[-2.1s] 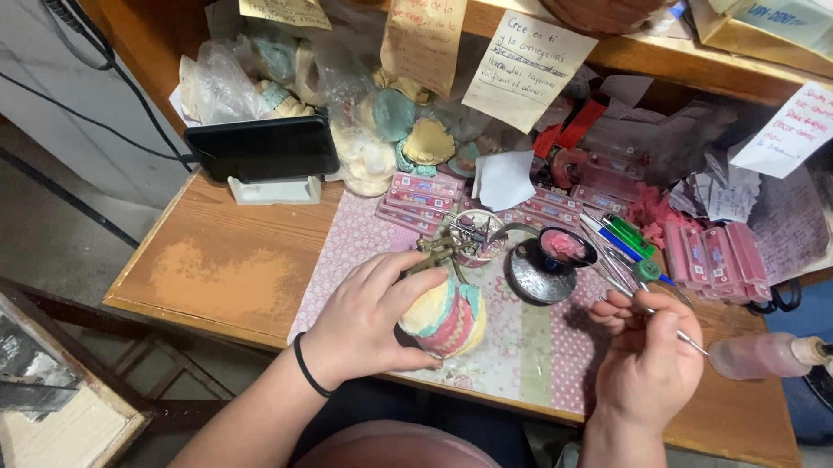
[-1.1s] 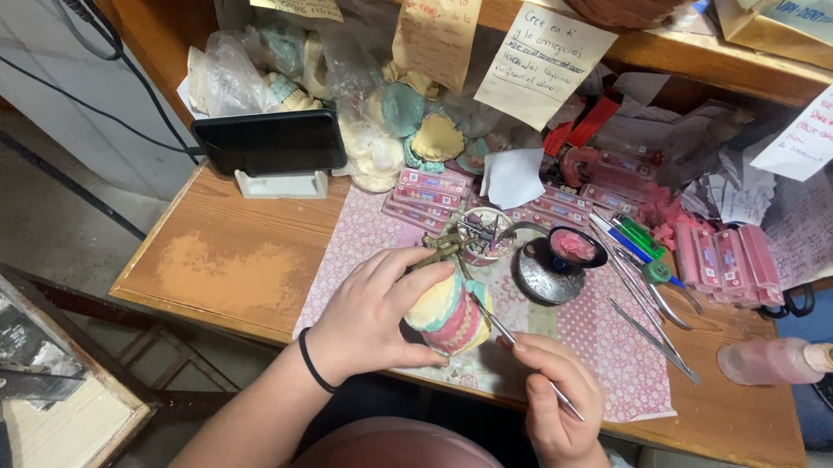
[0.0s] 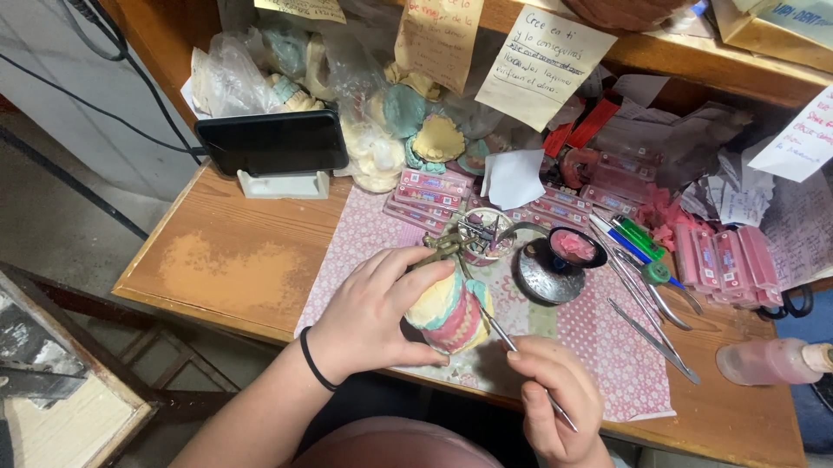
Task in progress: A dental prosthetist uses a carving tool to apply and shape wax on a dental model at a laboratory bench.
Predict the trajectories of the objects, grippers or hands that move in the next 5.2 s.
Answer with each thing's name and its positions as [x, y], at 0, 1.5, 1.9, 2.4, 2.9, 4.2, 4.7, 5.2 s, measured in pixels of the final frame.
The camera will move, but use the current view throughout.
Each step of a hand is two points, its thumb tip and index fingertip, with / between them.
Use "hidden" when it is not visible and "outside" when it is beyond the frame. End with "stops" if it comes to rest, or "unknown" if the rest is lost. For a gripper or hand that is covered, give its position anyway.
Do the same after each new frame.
metal wax carving tool: [523, 361] [646, 307] [606, 346] [531, 355] [539, 354] [533, 365] [633, 327] [644, 305]
left hand: [444, 359]/[448, 266] [444, 358]/[439, 266] [446, 362]/[433, 264] [446, 365]/[430, 264] [444, 367]/[431, 263] [445, 366]/[429, 259] [445, 362]/[427, 253] [443, 360]/[428, 250]
right hand: [536, 389]/[515, 358] [665, 305]/[639, 295] [638, 345]/[603, 338] [561, 369]/[536, 359] [569, 367]/[543, 357] [556, 385]/[533, 366] [652, 326]/[624, 311] [665, 303]/[642, 299]

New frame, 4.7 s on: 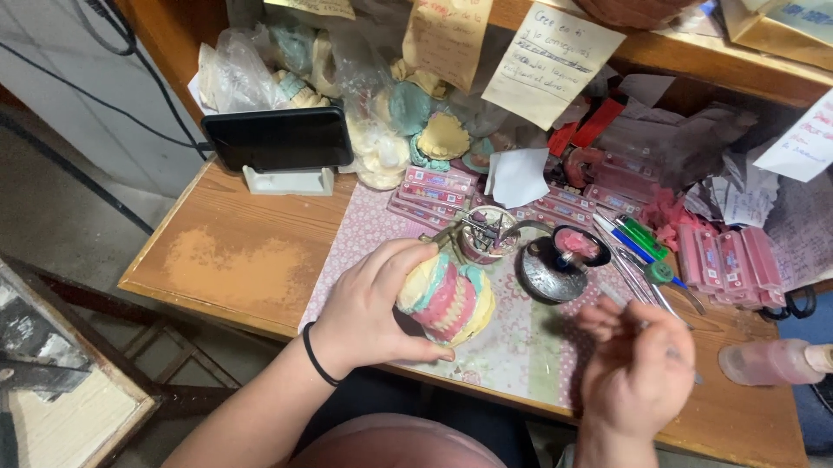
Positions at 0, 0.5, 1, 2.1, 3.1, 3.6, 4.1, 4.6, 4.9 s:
metal wax carving tool: [638, 325] [649, 304] [545, 340] [542, 345] [554, 361] [564, 359] [569, 356] [666, 304] [656, 302]
right hand: [657, 324]/[629, 309] [670, 302]/[646, 298] [579, 349]/[555, 341] [571, 360]/[548, 349] [574, 379]/[557, 371] [577, 371]/[564, 369] [585, 368]/[568, 363] [691, 300]/[659, 293] [682, 297]/[653, 293]

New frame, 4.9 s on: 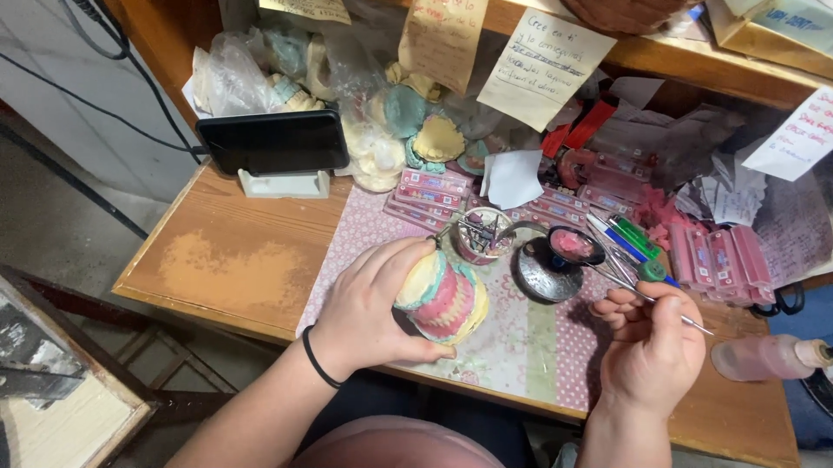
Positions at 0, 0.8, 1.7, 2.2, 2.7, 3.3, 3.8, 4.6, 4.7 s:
dental model with pink wax gums on articulator: [441, 299] [436, 300] [436, 300] [438, 301] [438, 302] [451, 305] [460, 302] [448, 301] [448, 301]
metal wax carving tool: [649, 299] [527, 334] [526, 357] [529, 360] [543, 348] [660, 298] [646, 298] [543, 335] [548, 332]
left hand: [449, 354]/[430, 246] [449, 357]/[426, 244] [451, 358]/[427, 247] [450, 355]/[429, 247] [452, 355]/[431, 249] [463, 354]/[452, 257] [475, 348]/[464, 249] [472, 342]/[453, 247] [473, 342]/[452, 248]
right hand: [675, 294]/[647, 290] [562, 343]/[539, 335] [554, 371]/[528, 359] [554, 375]/[530, 361] [574, 362]/[549, 351] [686, 295]/[659, 292] [666, 291]/[642, 289] [575, 342]/[553, 335] [578, 343]/[556, 334]

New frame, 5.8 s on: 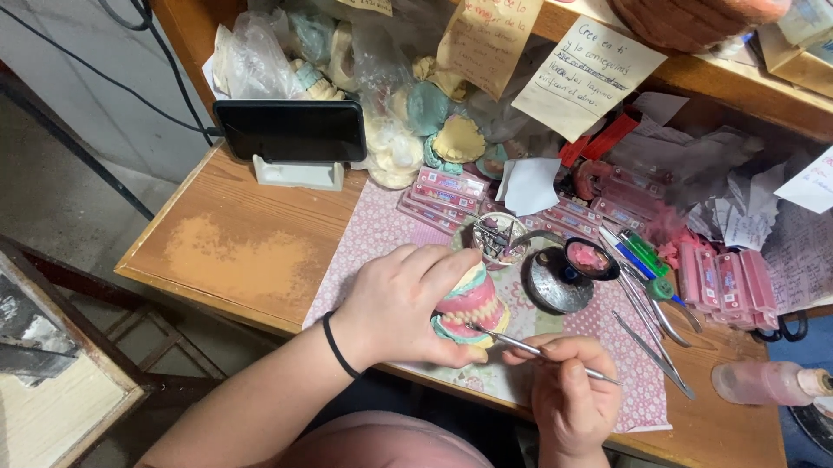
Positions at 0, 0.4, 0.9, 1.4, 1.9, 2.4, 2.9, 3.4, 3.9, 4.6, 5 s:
dental model with pink wax gums on articulator: [467, 309] [468, 310] [476, 309] [476, 309] [475, 310] [475, 311] [476, 313] [476, 314] [477, 317] stops
metal wax carving tool: [544, 354] [563, 356] [666, 316] [632, 336] [565, 344] [570, 340] [548, 339] [550, 341] [591, 346] [651, 327] [651, 327]
left hand: [489, 359]/[474, 255] [491, 361]/[477, 258] [492, 351]/[476, 255] [495, 354]/[472, 253] [494, 357]/[473, 253] [494, 356]/[475, 256] [495, 362]/[477, 260] [498, 364]/[478, 262] [498, 364]/[480, 264] [500, 359]/[491, 265] [495, 361]/[488, 268]
right hand: [570, 365]/[547, 354] [591, 367]/[567, 357] [691, 314]/[665, 310] [662, 338]/[638, 333] [592, 355]/[572, 346] [601, 343]/[578, 338] [572, 340]/[553, 337] [580, 340]/[561, 337] [625, 355]/[600, 347] [667, 324]/[646, 321] [670, 328]/[648, 319]

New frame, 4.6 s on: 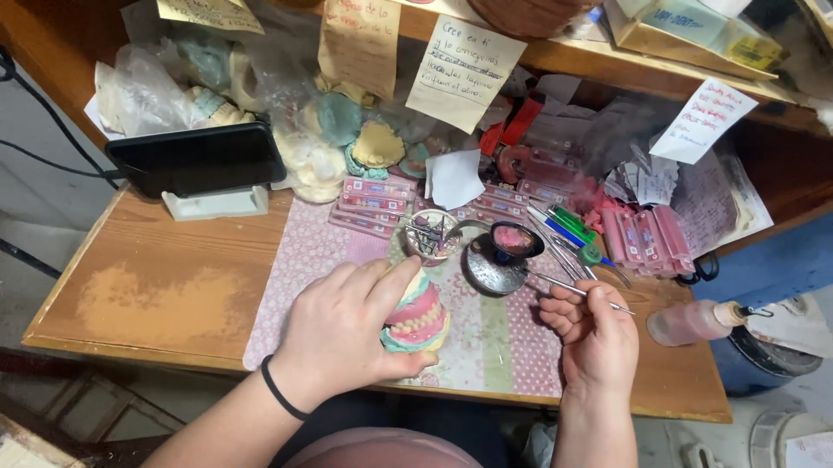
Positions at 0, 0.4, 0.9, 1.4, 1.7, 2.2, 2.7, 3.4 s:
dental model with pink wax gums on articulator: [414, 317] [411, 321] [412, 321] [411, 321] [413, 319] [409, 322] [401, 330] [399, 340]
metal wax carving tool: [582, 292] [581, 293] [576, 289] [584, 293] [598, 297] [603, 306] [583, 284] [570, 281]
left hand: [438, 353]/[414, 263] [435, 356]/[412, 267] [436, 358]/[412, 267] [436, 356]/[411, 267] [433, 355]/[413, 265] [433, 355]/[415, 269] [400, 364]/[417, 293] [417, 398]/[409, 308]
right hand: [595, 287]/[577, 287] [596, 290]/[578, 285] [592, 286]/[572, 277] [607, 290]/[579, 281] [629, 293]/[590, 283] [635, 305]/[610, 304] [585, 285]/[585, 277] [555, 295]/[563, 282]

